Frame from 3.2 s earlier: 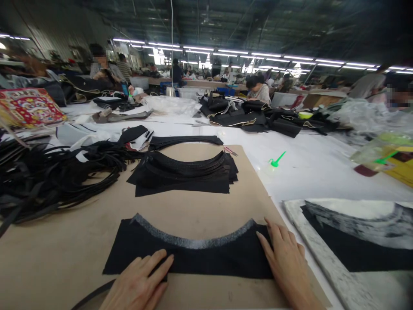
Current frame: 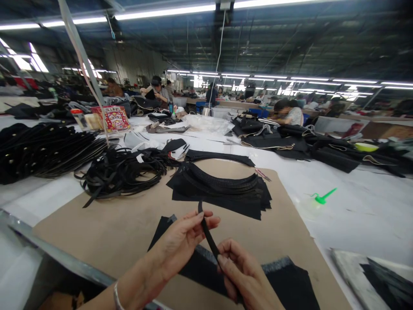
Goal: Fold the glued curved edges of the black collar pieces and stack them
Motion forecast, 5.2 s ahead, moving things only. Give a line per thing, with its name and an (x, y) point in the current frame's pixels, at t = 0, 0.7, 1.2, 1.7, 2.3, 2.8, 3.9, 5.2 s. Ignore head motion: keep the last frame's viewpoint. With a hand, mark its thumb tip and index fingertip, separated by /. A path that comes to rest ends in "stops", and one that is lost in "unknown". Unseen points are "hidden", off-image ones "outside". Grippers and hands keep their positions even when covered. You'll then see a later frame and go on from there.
narrow black strip: (223, 263) (232, 259) (229, 253) (224, 268) (224, 267) stops
left hand: (204, 216)/(209, 214) (186, 215)/(186, 211) (217, 244)/(220, 254) (211, 261)/(211, 265) (213, 258)/(213, 262) (216, 259)/(216, 262) (213, 256)/(215, 262) (215, 257)/(226, 256)
right hand: (217, 249)/(219, 259) (233, 257)/(231, 266) (242, 252)/(242, 264) (239, 269)/(240, 284) (237, 265)/(238, 274) (240, 265)/(240, 275) (239, 264)/(239, 275) (239, 267)/(240, 269)

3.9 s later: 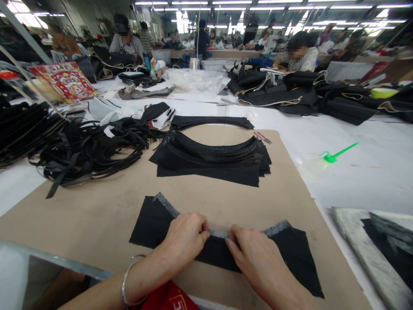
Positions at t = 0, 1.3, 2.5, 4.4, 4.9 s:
left hand: (205, 232)/(207, 237) (206, 234)/(218, 231) (217, 255)/(237, 245) unknown
right hand: (233, 236)/(233, 246) (233, 239)/(235, 240) (271, 237)/(274, 246) (296, 232)/(298, 241) (294, 232)/(296, 240)

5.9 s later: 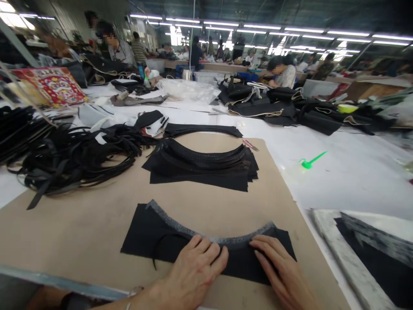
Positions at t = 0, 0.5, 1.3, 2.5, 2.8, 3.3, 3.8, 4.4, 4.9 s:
narrow black strip: (216, 245) (212, 248) (209, 246) (206, 243) (210, 245) (215, 243) (217, 243) (218, 243) (198, 240)
left hand: (215, 267)/(228, 250) (200, 262)/(207, 255) (168, 227)/(171, 226) (169, 224)/(168, 219) (161, 219)/(163, 216) (153, 215)/(160, 213) (152, 214)/(159, 212) (152, 214)/(157, 210) (150, 210)/(154, 206)

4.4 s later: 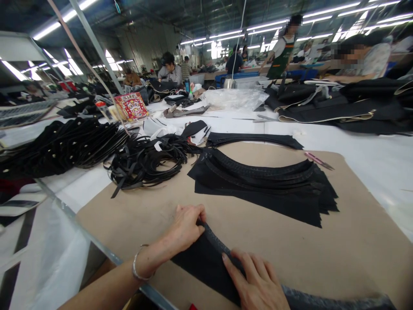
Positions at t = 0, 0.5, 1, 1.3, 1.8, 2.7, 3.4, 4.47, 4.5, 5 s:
black collar piece with glued curved edge: (281, 300) (281, 300) (281, 300) (281, 300) (251, 291) (246, 288) (243, 288) (238, 286) stops
narrow black strip: (285, 296) (255, 279) (254, 277) (253, 279) (253, 279) hidden hidden hidden hidden hidden
left hand: (199, 227)/(204, 224) (197, 222)/(201, 219) (197, 219)/(200, 218) (193, 223)/(204, 223) (193, 219)/(204, 213) (199, 220)/(202, 228) (191, 223)/(204, 229) (186, 219)/(198, 220) (186, 220)/(198, 220) (183, 219)/(195, 217)
right hand: (237, 273)/(223, 256) (212, 260)/(205, 235) (212, 257)/(204, 236) (209, 255)/(203, 235) (213, 239)/(208, 227) (210, 235)/(204, 234) (217, 247)/(202, 233) (213, 248)/(200, 225) stops

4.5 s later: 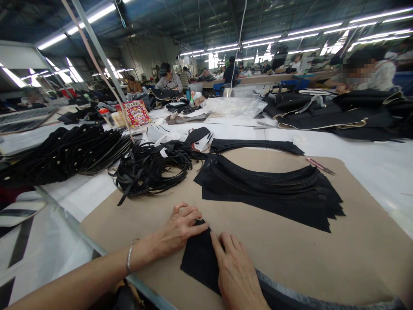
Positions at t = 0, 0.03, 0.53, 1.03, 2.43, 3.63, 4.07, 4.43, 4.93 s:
black collar piece with glued curved edge: (265, 294) (265, 294) (265, 293) (269, 298) outside outside outside outside outside
left hand: (197, 227)/(208, 228) (197, 227)/(208, 228) (193, 226)/(206, 225) (210, 233)/(222, 229) (218, 255)/(234, 265) (222, 279)/(246, 271) (230, 264)/(245, 260) (247, 294)/(267, 286) (247, 299)/(271, 293)
right hand: (226, 257)/(210, 233) (226, 257)/(210, 233) (226, 257)/(211, 232) (229, 258)/(214, 234) (244, 270)/(236, 270) (268, 291)/(254, 295) (270, 294)/(255, 295) (276, 298)/(264, 299) outside

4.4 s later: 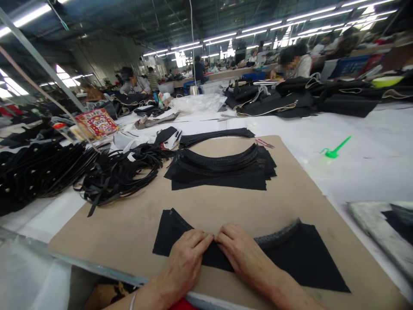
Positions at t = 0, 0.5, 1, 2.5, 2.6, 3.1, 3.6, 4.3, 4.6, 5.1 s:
black collar piece with glued curved edge: (236, 258) (231, 260) (233, 261) (228, 261) (221, 261) (216, 259) (214, 255) (216, 254) (216, 254) (220, 257)
left hand: (202, 248)/(217, 238) (202, 251)/(219, 242) (218, 246)/(232, 241) (204, 248)/(223, 243) (200, 242)/(217, 241) (224, 258)/(239, 252) (224, 263)/(245, 253) (236, 265)/(257, 256) (240, 263)/(258, 252) (254, 262)/(270, 256)
right hand: (222, 244)/(215, 247) (236, 249)/(233, 253) (240, 251)/(240, 251) (245, 258)/(243, 260) (240, 258)/(239, 259) (245, 259)/(242, 260) (264, 262)/(258, 266) (272, 269)/(265, 268) (271, 270)/(268, 271) (278, 268)/(279, 262)

